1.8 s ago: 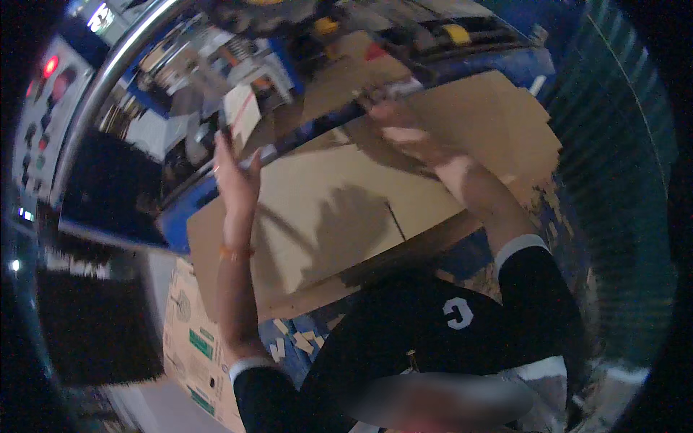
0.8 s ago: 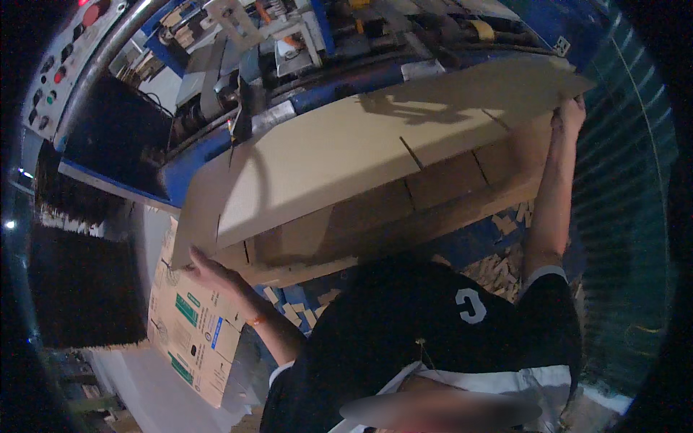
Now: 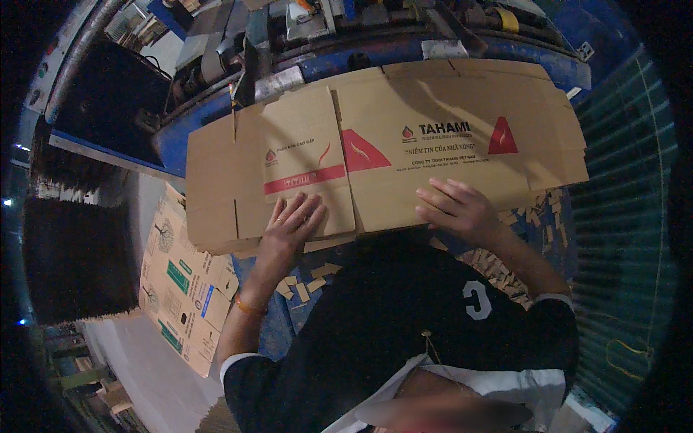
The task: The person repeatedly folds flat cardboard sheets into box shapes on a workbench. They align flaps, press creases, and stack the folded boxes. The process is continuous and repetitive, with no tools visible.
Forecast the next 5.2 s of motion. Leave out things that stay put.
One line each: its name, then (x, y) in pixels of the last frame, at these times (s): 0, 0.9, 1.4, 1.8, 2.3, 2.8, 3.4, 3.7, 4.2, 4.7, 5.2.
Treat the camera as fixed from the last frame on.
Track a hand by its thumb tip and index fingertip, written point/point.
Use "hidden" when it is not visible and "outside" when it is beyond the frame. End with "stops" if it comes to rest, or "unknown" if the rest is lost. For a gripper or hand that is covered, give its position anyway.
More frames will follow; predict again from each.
printed brown cardboard box blank: (384, 152) (362, 60) hidden hidden hidden hidden hidden hidden hidden hidden hidden
printed brown cardboard box blank: (211, 184) (211, 184) (395, 132) (392, 126) (358, 158) (371, 155) (370, 93) (357, 41) hidden hidden hidden
printed brown cardboard box blank: hidden hidden hidden (386, 208) (386, 208) (386, 208) (386, 208) (386, 208) (370, 139) (380, 126) (394, 163)
left hand: (302, 233)/(324, 207) (270, 107)/(272, 83) (221, 221)/(198, 229) (183, 218)/(174, 220) (223, 242)/(216, 231) (298, 235)/(307, 211) (276, 136)/(288, 105) (288, 84)/(263, 54) (229, 221)/(208, 240) (180, 219)/(176, 210) (295, 238)/(305, 211)
right hand: (435, 222)/(424, 210) (408, 96)/(407, 70) (537, 133)/(561, 138) (561, 137)/(576, 139) (495, 218)/(498, 205) (419, 223)/(400, 208) (432, 130)/(411, 117) (391, 72)/(383, 54) (561, 143)/(574, 141) (581, 126)/(588, 129) (440, 236)/(424, 220)

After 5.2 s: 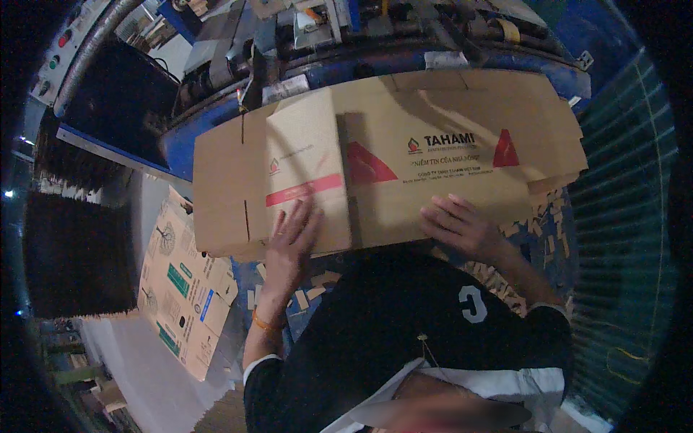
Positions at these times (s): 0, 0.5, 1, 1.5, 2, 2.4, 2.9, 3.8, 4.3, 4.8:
printed brown cardboard box blank: (395, 168) (380, 131) (371, 82) (410, 5) hidden hidden hidden hidden hidden hidden
printed brown cardboard box blank: (222, 184) (222, 184) (222, 184) (222, 184) (405, 145) (393, 145) (371, 152) (379, 138) (371, 79) hidden
left hand: (298, 240)/(308, 213) (263, 192)/(264, 153) (273, 123)/(283, 92) (204, 199)/(187, 195) (187, 219)/(174, 221) (195, 219)/(191, 212) (184, 213)/(173, 200) (285, 199)/(295, 160) (279, 102)/(284, 74) (209, 224)/(186, 228)
right hand: (440, 239)/(424, 223) (434, 174)/(417, 159) (399, 119)/(385, 106) (481, 87)/(500, 73) (568, 137)/(579, 143) (585, 120)/(601, 127) (587, 132)/(596, 128) (445, 194)/(434, 150) (422, 108)/(413, 87) (575, 141)/(586, 146)

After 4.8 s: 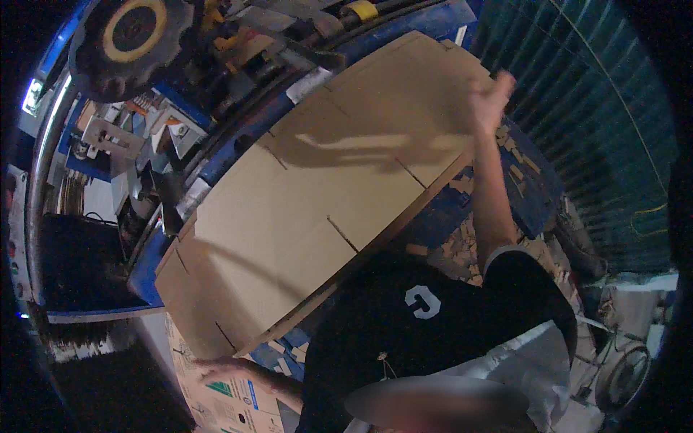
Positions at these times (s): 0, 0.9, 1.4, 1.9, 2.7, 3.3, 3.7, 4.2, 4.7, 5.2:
printed brown cardboard box blank: (314, 195) (299, 231) (307, 215) (248, 130) hidden hidden hidden hidden hidden hidden
printed brown cardboard box blank: hidden (442, 94) (442, 94) (442, 94) (333, 141) (338, 166) (287, 223) (272, 274) (292, 242) (241, 119)
left hand: (201, 338)/(187, 349) (214, 357)/(209, 348) (282, 313)/(280, 287) (198, 209)/(181, 181) (210, 350)/(197, 360) (193, 366)/(188, 365) (188, 370)/(189, 360) (232, 341)/(219, 332) (276, 310)/(275, 282) (232, 198)/(214, 161)
right hand: (477, 75)/(491, 71) (399, 216)/(383, 194) (364, 250)/(339, 244) (290, 160)/(275, 155) (441, 47)/(453, 45) (485, 78)/(492, 82) outside (380, 259)/(362, 256) (361, 252)/(341, 250) (265, 145)/(248, 140)

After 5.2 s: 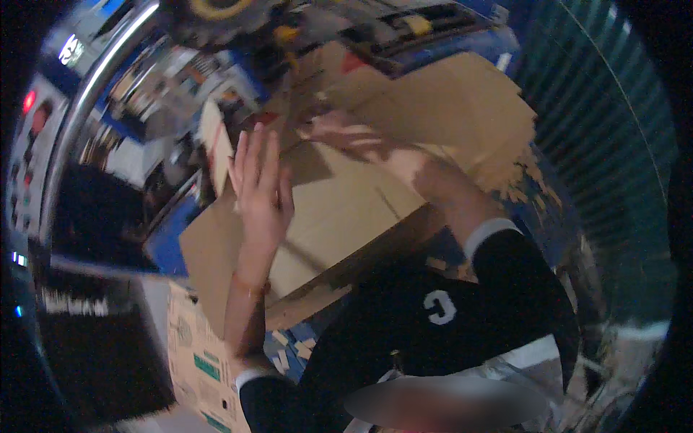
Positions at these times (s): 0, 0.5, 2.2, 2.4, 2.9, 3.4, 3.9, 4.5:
printed brown cardboard box blank: (357, 184) (356, 179) (348, 207) (334, 245) (345, 207) (309, 158) (291, 77) hidden
printed brown cardboard box blank: hidden hidden hidden hidden (213, 275) (213, 275) (213, 275) (356, 165)
left hand: (282, 171)/(276, 130) (498, 424)/(562, 390) (213, 326)/(199, 321) (227, 333)/(212, 330) (309, 290)/(309, 265) (246, 224)/(244, 193) (211, 224)/(186, 212) (200, 311)/(192, 310)
right hand: (311, 134)/(295, 127) (500, 84)/(509, 81) (532, 67)/(541, 45) (556, 69)/(553, 37) (409, 248)/(392, 222) (350, 188)/(330, 172) (372, 96)/(369, 85) (493, 76)/(506, 78)

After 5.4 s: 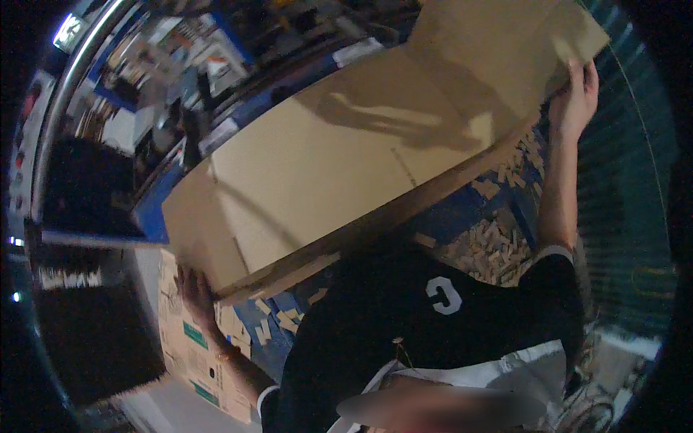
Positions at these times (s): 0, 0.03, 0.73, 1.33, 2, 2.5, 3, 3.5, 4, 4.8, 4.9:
printed brown cardboard box blank: (352, 152) (353, 149) (343, 171) (289, 88) hidden hidden hidden hidden hidden hidden hidden
printed brown cardboard box blank: hidden hidden (194, 240) (194, 240) (345, 146) (329, 171) (322, 192) (342, 180) (306, 129) hidden hidden
printed brown cardboard box blank: hidden hidden hidden hidden hidden hidden (486, 88) (486, 88) (486, 88) (344, 142) (343, 143)
left hand: (198, 279)/(188, 269) (198, 276)/(187, 267) (294, 260)/(302, 229) (224, 154)/(222, 124) (183, 280)/(185, 279) (171, 309)/(159, 292) (194, 324)/(182, 323) (277, 268)/(282, 241) (228, 214)/(223, 181) (189, 282)/(187, 279) (187, 284)/(186, 280)
right hand: (577, 70)/(579, 62) (568, 71)/(571, 62) (385, 232)/(369, 225) (306, 129)/(295, 124) (535, 90)/(541, 95) (542, 125)/(563, 99) (383, 249)/(364, 245) (378, 245)/(362, 233) (328, 180)/(311, 135) (526, 87)/(532, 92) (529, 90)/(535, 93)

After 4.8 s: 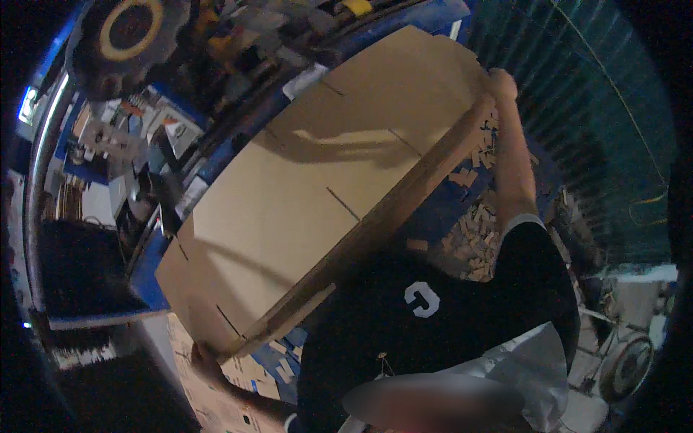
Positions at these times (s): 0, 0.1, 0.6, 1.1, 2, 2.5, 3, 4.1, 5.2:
printed brown cardboard box blank: (309, 179) (309, 179) (291, 199) (291, 216) (268, 168) (228, 103) hidden hidden hidden
printed brown cardboard box blank: hidden hidden hidden hidden (319, 236) (319, 236) (310, 184) (279, 223) (295, 217)
left hand: (200, 341)/(198, 338) (198, 343)/(197, 339) (209, 339)/(199, 351) (198, 335)/(188, 331) (226, 261)/(214, 232) (176, 310)/(158, 316) (201, 355)/(203, 354) (186, 364)/(173, 359) (292, 300)/(276, 276)
right hand: (478, 69)/(485, 72) (481, 71)/(488, 71) (466, 58)/(472, 56) (494, 51)/(498, 31) (328, 184)/(308, 180) (372, 60)/(378, 54) (478, 53)/(482, 55) (452, 148)/(450, 122) (264, 224)/(271, 228)

